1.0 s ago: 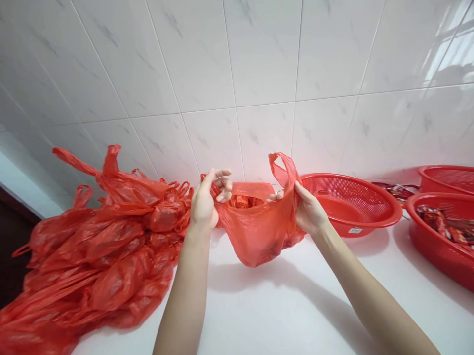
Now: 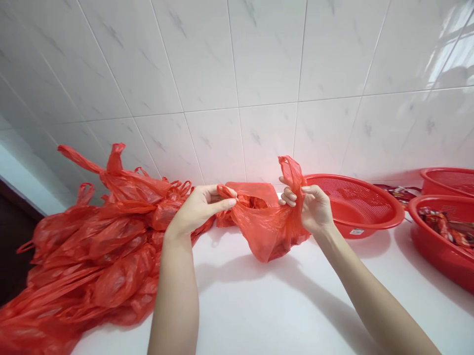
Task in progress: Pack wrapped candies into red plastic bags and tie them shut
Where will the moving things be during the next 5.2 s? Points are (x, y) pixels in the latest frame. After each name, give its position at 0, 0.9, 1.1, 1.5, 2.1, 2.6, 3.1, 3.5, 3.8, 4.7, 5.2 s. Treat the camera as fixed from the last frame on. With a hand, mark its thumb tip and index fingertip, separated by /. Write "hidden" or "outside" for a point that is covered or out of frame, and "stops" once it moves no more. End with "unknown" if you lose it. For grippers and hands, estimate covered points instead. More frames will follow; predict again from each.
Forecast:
filled red plastic bag: (269, 230) (272, 247) (271, 247) (271, 245) (267, 235) (268, 234) (264, 229) (274, 238) (276, 246) (280, 244) (281, 235)
left hand: (239, 202)/(237, 198) (268, 201)/(267, 201) (271, 200)/(266, 206) (277, 213)/(270, 227) (268, 194)/(269, 206) (255, 203)/(254, 198) (246, 196)/(244, 185) (271, 199)/(271, 189) (292, 218)/(293, 198) (252, 183)/(251, 180) (276, 196)/(274, 197)
right hand: (298, 186)/(288, 184) (263, 227)/(275, 228) (268, 222)/(280, 223) (278, 218)/(272, 214) (275, 210)/(271, 212) (279, 222)/(281, 226) (289, 225)/(293, 224) (282, 206)/(283, 204) (279, 205)/(282, 202) (270, 221)/(285, 226) (268, 219)/(280, 220)

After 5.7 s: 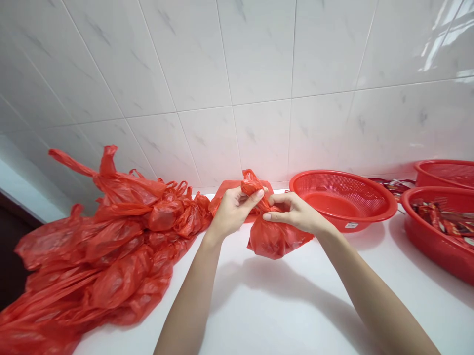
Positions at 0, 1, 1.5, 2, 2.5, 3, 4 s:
filled red plastic bag: (273, 233) (277, 225) (286, 229) (358, 187) (298, 180) (238, 205) (196, 199)
left hand: (266, 190)/(268, 194) (276, 205)/(276, 194) (278, 216)/(278, 221) (280, 248)/(282, 249) (279, 264)/(284, 264) (241, 221)/(225, 203) (240, 210)/(245, 209)
right hand: (263, 216)/(272, 219) (271, 209)/(273, 213) (277, 202)/(279, 203) (357, 160)/(354, 157) (288, 159)/(291, 155) (225, 212)/(228, 204) (290, 255)/(287, 251)

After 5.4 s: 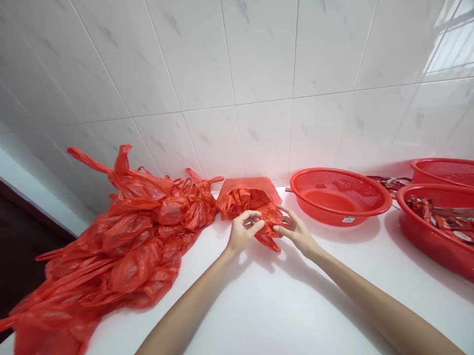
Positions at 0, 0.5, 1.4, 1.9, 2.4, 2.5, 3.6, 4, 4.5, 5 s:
red plastic bag: (267, 224) (291, 247) (295, 240) (296, 238) (307, 237) (305, 240) (294, 234) (280, 238) (276, 245) (288, 256)
left hand: (264, 222)/(261, 217) (281, 232)/(279, 226) (264, 238)/(268, 226) (279, 242)/(276, 227) (286, 244)/(284, 229) (291, 249)/(289, 240) (264, 240)/(270, 239) (244, 256)/(256, 239) (254, 257)/(256, 237) (267, 248)/(277, 254)
right hand: (274, 225)/(274, 207) (293, 227)/(287, 225) (306, 217)/(310, 226) (307, 216)/(306, 221) (313, 212)/(315, 220) (311, 213)/(316, 223) (309, 212)/(310, 222) (309, 222)/(307, 209) (301, 257)/(291, 238) (307, 248)/(296, 250)

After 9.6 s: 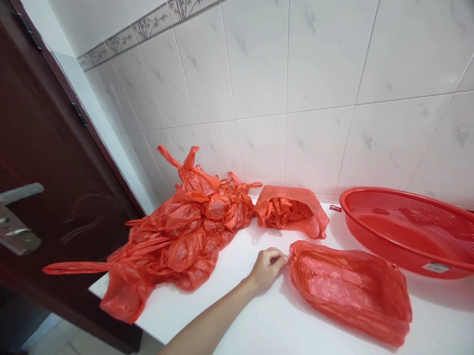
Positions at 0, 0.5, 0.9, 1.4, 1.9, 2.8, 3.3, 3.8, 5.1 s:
red plastic bag: (348, 289) (348, 289) (345, 288) (342, 284) (342, 281) (346, 282) stops
handful of wrapped candies: hidden (373, 266) (332, 283) (331, 278) (330, 280) (332, 280) (334, 275) (338, 277) (342, 276)
left hand: (287, 257)/(289, 265) (307, 277)/(300, 244) (300, 273)/(304, 245) (293, 268)/(305, 251) (293, 269)/(309, 259) (304, 267)/(317, 261) (331, 276)/(334, 256) (338, 273)/(331, 259) (345, 272)/(343, 276)

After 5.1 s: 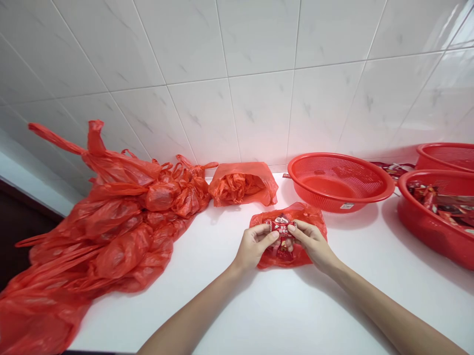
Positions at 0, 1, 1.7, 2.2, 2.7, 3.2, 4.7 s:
left hand: (282, 231)/(283, 234) (281, 232)/(280, 235) (279, 250)/(283, 236) (266, 241)/(269, 227) (264, 237)/(273, 219) (275, 239)/(279, 220) (238, 229)/(247, 217)
right hand: (288, 227)/(282, 234) (285, 230)/(285, 248) (294, 224)/(295, 220) (291, 250)/(275, 231) (290, 243)/(278, 227) (283, 233)/(280, 230) (315, 216)/(319, 214)

